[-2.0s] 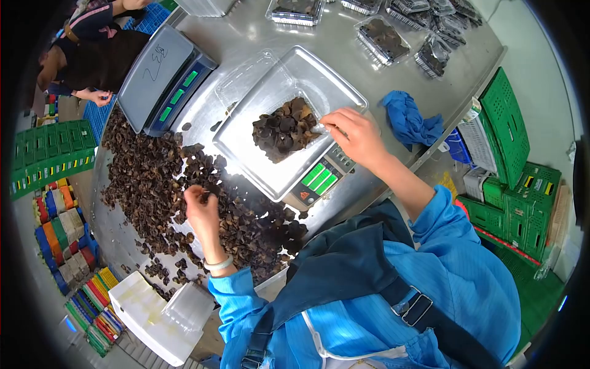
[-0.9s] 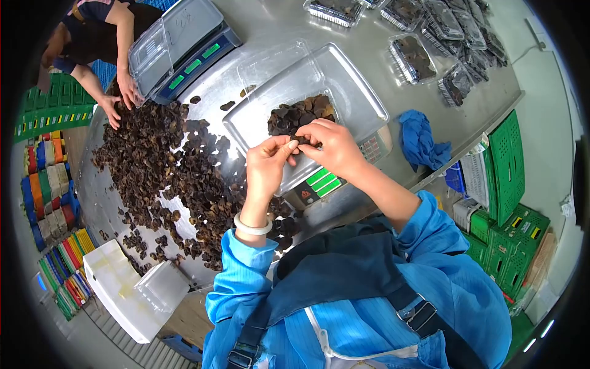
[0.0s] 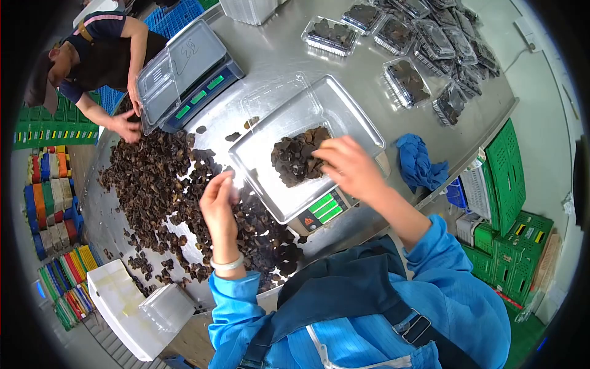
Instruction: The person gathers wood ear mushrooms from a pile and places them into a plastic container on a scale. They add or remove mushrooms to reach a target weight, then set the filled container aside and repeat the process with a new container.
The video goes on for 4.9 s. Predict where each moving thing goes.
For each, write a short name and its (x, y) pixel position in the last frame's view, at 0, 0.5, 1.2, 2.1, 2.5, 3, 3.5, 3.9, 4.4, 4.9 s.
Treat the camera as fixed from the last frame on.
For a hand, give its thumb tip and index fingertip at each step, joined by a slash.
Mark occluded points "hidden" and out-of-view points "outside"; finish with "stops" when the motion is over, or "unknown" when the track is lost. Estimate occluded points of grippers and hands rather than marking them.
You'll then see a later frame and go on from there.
clear plastic clamshell container: (295, 146) (298, 148) (301, 169) hidden hidden hidden hidden hidden hidden hidden
clear plastic clamshell container: hidden hidden hidden hidden (156, 319) (188, 234) (251, 175) stops
stack of empty clear plastic containers: (167, 308) (167, 308) (167, 308) (167, 308) (167, 308) (167, 308) (167, 308) (167, 308) (169, 310) (159, 284)
left hand: (228, 178)/(231, 174) (236, 135)/(246, 126) (282, 206)/(270, 196) (171, 322)/(163, 327) (171, 323)/(170, 329) (184, 282)/(168, 280) (188, 263)/(179, 259) (154, 275)/(146, 276) (178, 327)/(179, 322) (178, 322)/(162, 311)
right hand: (328, 168)/(321, 154) (363, 178)/(360, 166) (338, 171)/(338, 166) (319, 116)/(312, 124) (264, 235)/(267, 239) (218, 254)/(213, 254) (255, 234)/(236, 220) (221, 264)/(209, 254) (160, 289)/(163, 283) (163, 271)/(173, 270)

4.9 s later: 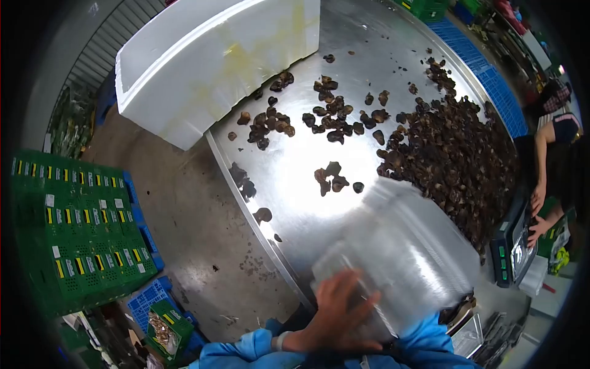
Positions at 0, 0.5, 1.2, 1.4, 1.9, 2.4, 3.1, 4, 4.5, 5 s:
stack of empty clear plastic containers: (401, 258) (418, 287) (433, 267) (381, 249) (326, 147) (318, 173) (311, 183) stops
left hand: (372, 338)/(371, 287) (261, 106)/(245, 99) (386, 223)/(396, 199) (347, 203)/(339, 183) (366, 279)/(371, 265) (328, 238)/(329, 227) (404, 272)/(407, 265) (395, 240)/(394, 239) (429, 201)/(432, 198) (434, 212)/(435, 210)
right hand: (396, 239)/(379, 238) (446, 293)/(429, 292) (420, 262)/(396, 265) (403, 225)/(375, 228) (362, 176)/(351, 188) (437, 236)/(437, 230) (432, 257)/(434, 257) (416, 261)/(415, 264) outside (440, 309)/(444, 308)

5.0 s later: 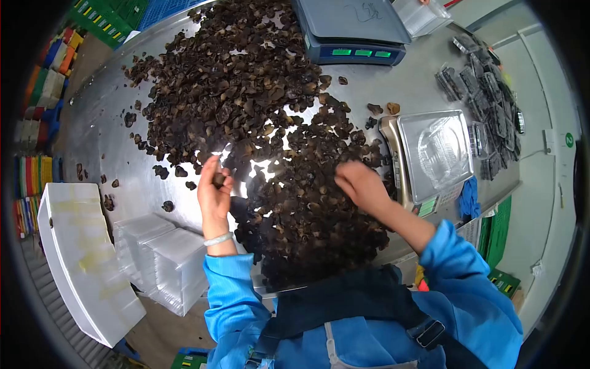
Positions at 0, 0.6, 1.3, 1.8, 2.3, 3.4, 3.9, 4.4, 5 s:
small bunch of wood ear mushrooms: (219, 179) hidden hidden hidden (263, 278) (241, 265) (80, 301) (78, 323) hidden
left hand: (210, 163)/(213, 157) (287, 179)/(287, 175) (288, 179)/(284, 175) (285, 180)/(282, 177) (275, 277)/(272, 277) (230, 242)/(252, 231) (71, 294)/(71, 290) (80, 318)/(75, 315) (217, 282)/(204, 262)
right hand: (340, 185)/(343, 178) (344, 152)/(334, 153) (289, 161)/(290, 159) (286, 164)/(290, 161) (313, 160)/(316, 160) (253, 268)/(243, 260) (248, 315)/(230, 311) (288, 353)/(268, 356) outside

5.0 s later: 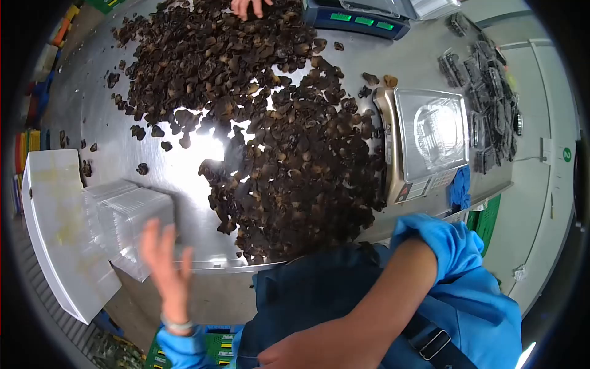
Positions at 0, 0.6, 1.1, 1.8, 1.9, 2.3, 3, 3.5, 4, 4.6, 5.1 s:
handful of wood ear mushrooms: hidden hidden hidden (291, 193) (294, 194) (303, 196) (441, 161) (453, 143) (440, 142) stops
left hand: (184, 252)/(169, 228) (293, 236)/(300, 219) (279, 164)/(273, 145) (283, 216)/(269, 172) (291, 219)/(282, 175) (299, 214)/(297, 176) (430, 170)/(451, 142) (435, 131)/(439, 110) (435, 161)/(430, 143) (327, 94)/(329, 85) (447, 155)/(455, 144)
right hand: outside (316, 225)/(297, 208) (294, 168)/(289, 147) (312, 202)/(309, 165) (310, 202)/(301, 167) (313, 203)/(304, 176) (433, 170)/(450, 146) (458, 169)/(470, 151) (449, 152)/(452, 129) (471, 158)/(473, 146) (461, 153)/(459, 146)

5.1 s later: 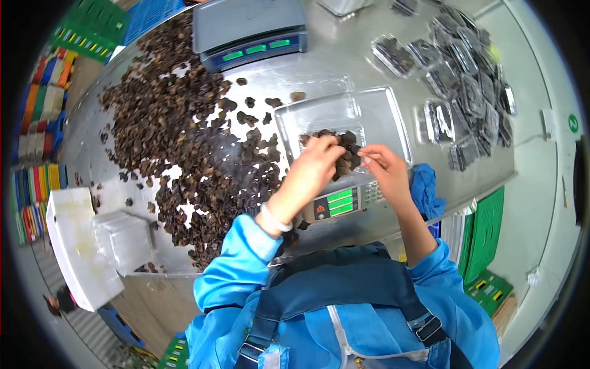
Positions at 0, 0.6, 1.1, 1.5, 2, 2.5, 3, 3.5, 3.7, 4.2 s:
left hand: (336, 167)/(342, 152) (246, 121)/(245, 112) (343, 163)/(350, 140) (307, 164)/(307, 158) (307, 162)/(306, 159) (259, 275)/(258, 273) (244, 166)/(242, 180) (276, 129)/(278, 125) (284, 109)/(276, 102) (281, 104)/(292, 104)
right hand: (365, 160)/(362, 151) (384, 187)/(382, 179) (377, 176)/(375, 169) (360, 183)/(356, 176) (340, 179)/(337, 172) (377, 171)/(374, 162) (380, 160)/(381, 147) (354, 151)/(356, 140) (377, 152)/(379, 143) (388, 167)/(385, 160)

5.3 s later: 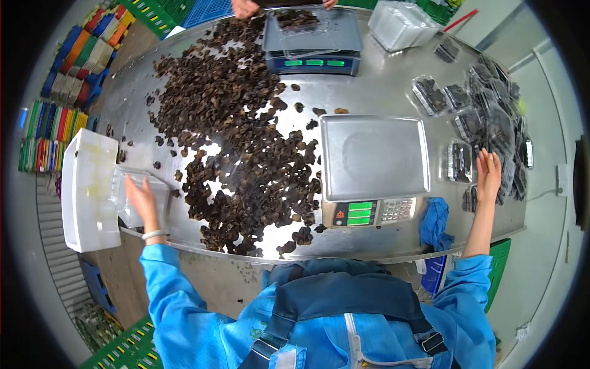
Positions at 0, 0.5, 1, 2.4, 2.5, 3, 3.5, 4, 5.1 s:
clear plastic clamshell container: hidden (121, 194) (308, 118) (382, 153) (382, 153) (382, 153) (382, 153) (382, 153) (381, 160)
handful of wood ear mushrooms: hidden hidden hidden (237, 207) (237, 207) (236, 202) (279, 178) (387, 155) (379, 159)
left hand: (144, 177)/(128, 174) (134, 210)/(130, 212) (216, 186)/(206, 170) (240, 222)/(237, 208) (238, 221)/(230, 205) (242, 214)/(230, 185) (280, 194)/(279, 162) (372, 161)/(395, 137) (346, 163)/(353, 150)
right hand: (490, 155)/(489, 150) (334, 204)/(333, 184) (283, 172)/(281, 170) (254, 216)/(241, 204) (255, 216)/(241, 203) (249, 213)/(238, 189) (283, 192)/(284, 163) (384, 171)/(397, 144) (408, 172)/(414, 158)

